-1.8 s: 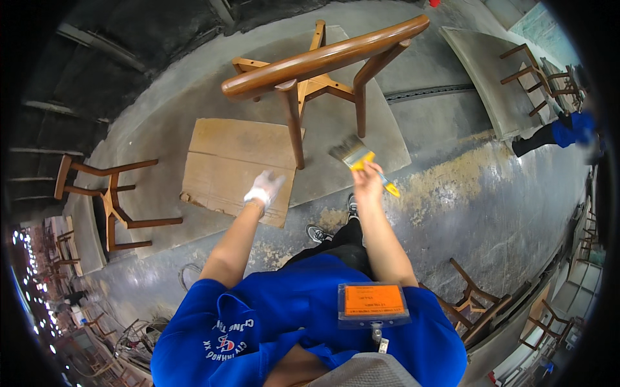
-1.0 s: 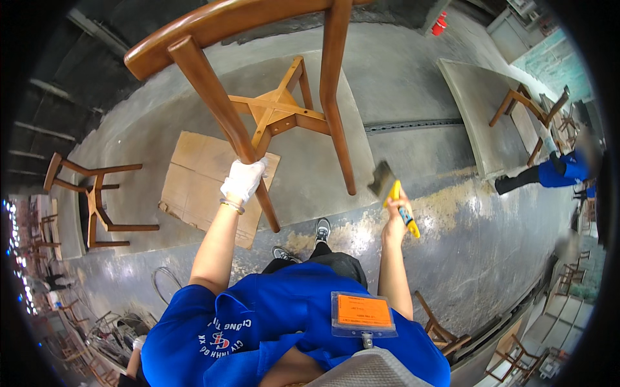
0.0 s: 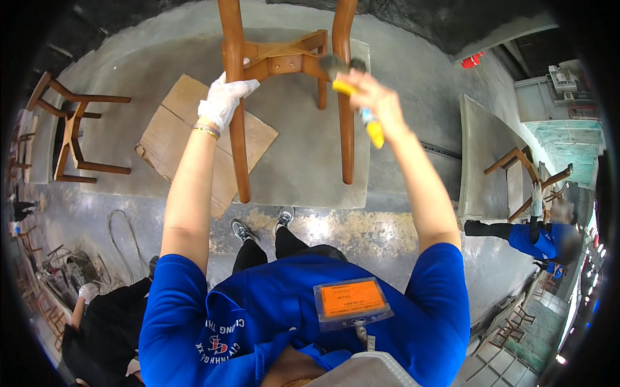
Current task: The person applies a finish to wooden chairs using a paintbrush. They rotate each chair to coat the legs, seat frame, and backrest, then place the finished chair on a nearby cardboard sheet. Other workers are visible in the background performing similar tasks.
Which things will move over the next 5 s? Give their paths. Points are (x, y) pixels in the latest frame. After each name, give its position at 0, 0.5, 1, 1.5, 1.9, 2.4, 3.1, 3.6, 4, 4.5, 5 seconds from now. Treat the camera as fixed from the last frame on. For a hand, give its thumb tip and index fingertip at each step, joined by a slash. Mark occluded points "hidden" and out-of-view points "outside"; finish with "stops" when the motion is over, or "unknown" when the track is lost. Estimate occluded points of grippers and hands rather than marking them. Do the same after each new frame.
wooden chair frame: (283, 58) (284, 50) (282, 45) (286, 47) (287, 54) (288, 57) (290, 54) (288, 55) (289, 54) (293, 52) (294, 54)
yellow-handled paintbrush: (353, 94) (352, 83) (342, 66) (390, 181) (382, 58) (388, 64) (341, 90) (315, 76) (310, 83) (297, 82) (340, 94)
left hand: (255, 85)/(249, 67) (254, 71)/(250, 54) (255, 64)/(252, 55) (258, 68)/(254, 53) (254, 83)/(248, 62) (252, 84)/(247, 62) (265, 81)/(258, 61) (267, 83)/(267, 77) (270, 80)/(266, 73) (258, 65)/(260, 70) (264, 71)/(262, 64)
right hand: (357, 114)/(355, 110) (354, 102)/(350, 97) (346, 85)/(344, 86) (386, 172)/(387, 169) (391, 57)/(392, 54) (391, 71)/(397, 69) (336, 108)/(331, 104) (313, 94)/(308, 91) (306, 95)/(301, 93) (295, 95)/(297, 97) (332, 97)/(326, 99)

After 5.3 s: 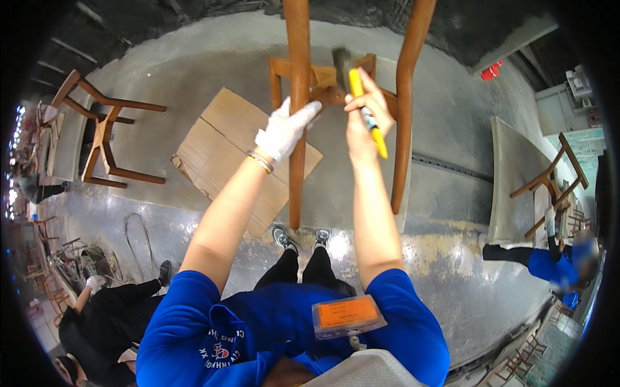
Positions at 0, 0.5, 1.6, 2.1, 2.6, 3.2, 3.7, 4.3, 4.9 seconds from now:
wooden chair frame: (327, 85) (333, 74) (339, 83) (330, 86) (333, 83) (334, 82) (321, 82) (337, 81) (359, 82)
yellow-handled paintbrush: (358, 95) (303, 111) (304, 220) (296, 229) (297, 197) (319, 159) (313, 186) (302, 225) (332, 227)
left hand: (316, 106)/(311, 96) (326, 115)/(321, 101) (285, 64)/(315, 82) (300, 64)/(309, 74) (332, 77)/(334, 74) (336, 73)/(335, 73) (322, 69)/(323, 69) (328, 76)/(327, 76) (328, 78)/(324, 74)
right hand: (351, 100)/(348, 105) (315, 103)/(311, 105) (311, 224)/(313, 228) (303, 231)/(300, 233) (304, 209)/(296, 207) (312, 186)/(312, 190) (310, 207)/(309, 206) (301, 232)/(296, 229) (329, 230)/(328, 231)

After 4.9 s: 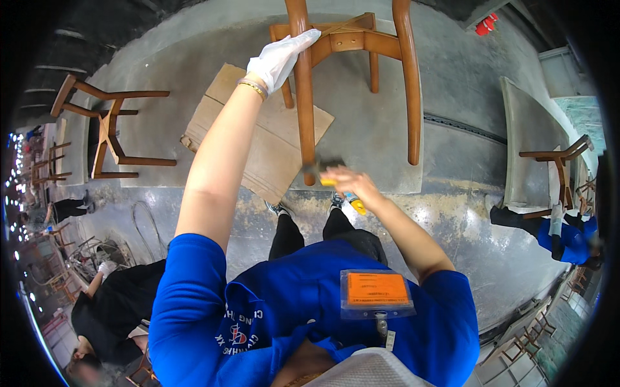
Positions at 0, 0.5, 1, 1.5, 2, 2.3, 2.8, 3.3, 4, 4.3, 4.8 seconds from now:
wooden chair frame: (344, 37) (353, 42) (357, 49) (389, 106) (353, 79) (313, 64) (296, 70) (297, 74) (292, 65) (279, 57) (269, 35)
yellow-handled paintbrush: (337, 182) (344, 110) (362, 139) (392, 247) (396, 266) (396, 258) (399, 242) (393, 218) (378, 93) (360, 116) (366, 110)
left hand: (313, 36)/(312, 35) (307, 48)/(315, 44) (299, 40)/(320, 54) (369, 64)/(380, 75) (323, 62)/(336, 66) (288, 69)/(288, 64) (289, 79)/(298, 77) (277, 169)/(255, 153) (244, 146)/(236, 131) (233, 134)/(230, 124) (210, 85)/(198, 72)
right hand: (335, 185)/(333, 186) (352, 109)/(357, 107) (366, 137)/(373, 135) (395, 247)/(401, 251) (399, 267)/(404, 270) (400, 258)/(405, 261) (403, 244)/(410, 245) (396, 220)/(403, 221) (374, 113)/(382, 120) (357, 136)/(358, 135) (367, 125)/(365, 125)

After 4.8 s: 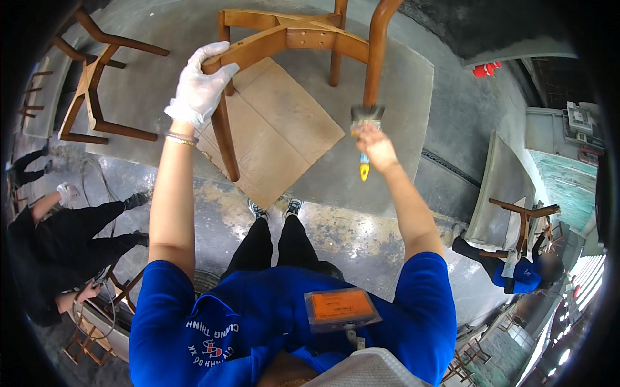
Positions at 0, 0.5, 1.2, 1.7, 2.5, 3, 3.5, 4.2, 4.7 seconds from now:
wooden chair frame: (310, 34) (306, 24) (301, 27) (303, 27) (328, 30) (331, 33) (332, 31) (342, 31) (344, 34)
yellow-handled paintbrush: (366, 134) (354, 63) (327, 58) (321, 47) (369, 58) (373, 73) (282, 133) (276, 151) (273, 137)
left hand: (235, 64)/(225, 46) (234, 48)/(229, 35) (239, 52)/(232, 39) (248, 55)/(241, 40) (249, 53)/(249, 43) (247, 54)/(250, 45) (237, 35)/(258, 41) (249, 48)/(273, 38) (262, 33)/(281, 41)
right hand: (364, 148)/(361, 147) (351, 76)/(351, 73) (324, 65)/(320, 66) (310, 58)/(312, 64) (352, 67)/(351, 66) (361, 74)/(357, 79) (284, 136)/(295, 137) (274, 143)/(282, 150) (271, 129)/(278, 142)

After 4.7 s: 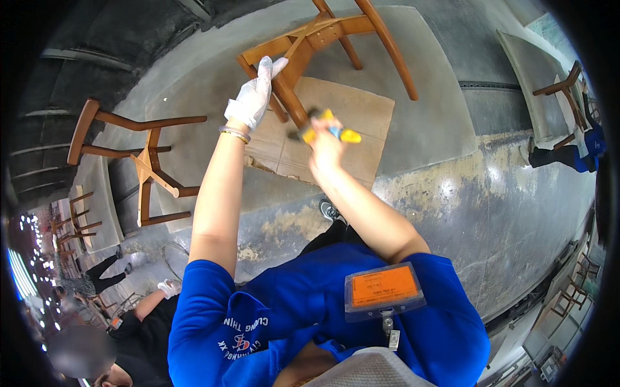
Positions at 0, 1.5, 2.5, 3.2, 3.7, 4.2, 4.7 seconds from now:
wooden chair frame: (318, 33) (343, 38) (353, 30) (353, 34) (361, 54) (347, 59) (361, 55)
yellow-handled paintbrush: (321, 128) (335, 142) (415, 124) (437, 128) (466, 184) (465, 192) (458, 180)
left hand: (269, 61)/(283, 61) (315, 73)/(314, 67) (330, 76)/(323, 70) (350, 68)/(345, 73) (364, 86)/(367, 91) (371, 73)/(376, 72) (344, 100)/(326, 89)
right hand: (317, 124)/(326, 129) (326, 144)/(330, 148) (411, 117)/(417, 121) (434, 126)/(437, 126) (466, 181)/(469, 183) (468, 188)/(467, 191) (461, 181)/(461, 179)

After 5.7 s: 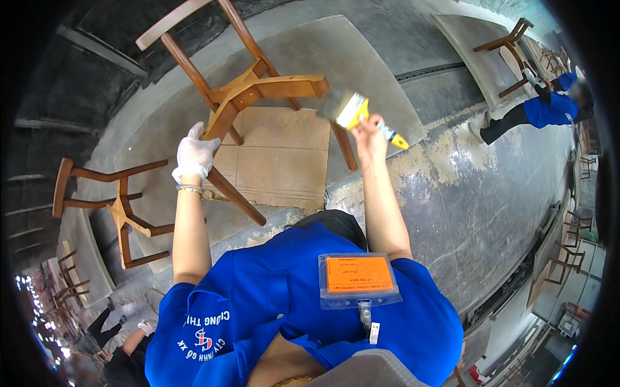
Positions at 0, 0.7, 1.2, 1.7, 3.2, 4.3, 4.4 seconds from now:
wooden chair frame: (240, 93) (241, 80) (241, 78) (244, 75) (243, 66) (251, 71) (252, 71)
yellow-handled paintbrush: (359, 116) (374, 159) (368, 131) (323, 58) (384, 162) (312, 79) (306, 78)
left hand: (215, 137)/(199, 123) (214, 107)/(198, 105) (215, 103)/(203, 103) (214, 90)/(204, 93) (210, 84)/(200, 86) (232, 90)/(216, 96) (232, 91)/(215, 96)
right hand: (366, 123)/(375, 127) (376, 149)/(380, 151) (372, 125)/(380, 126) (334, 71)/(332, 74) (387, 163)/(382, 162) (316, 90)/(311, 92) (310, 90)/(306, 93)

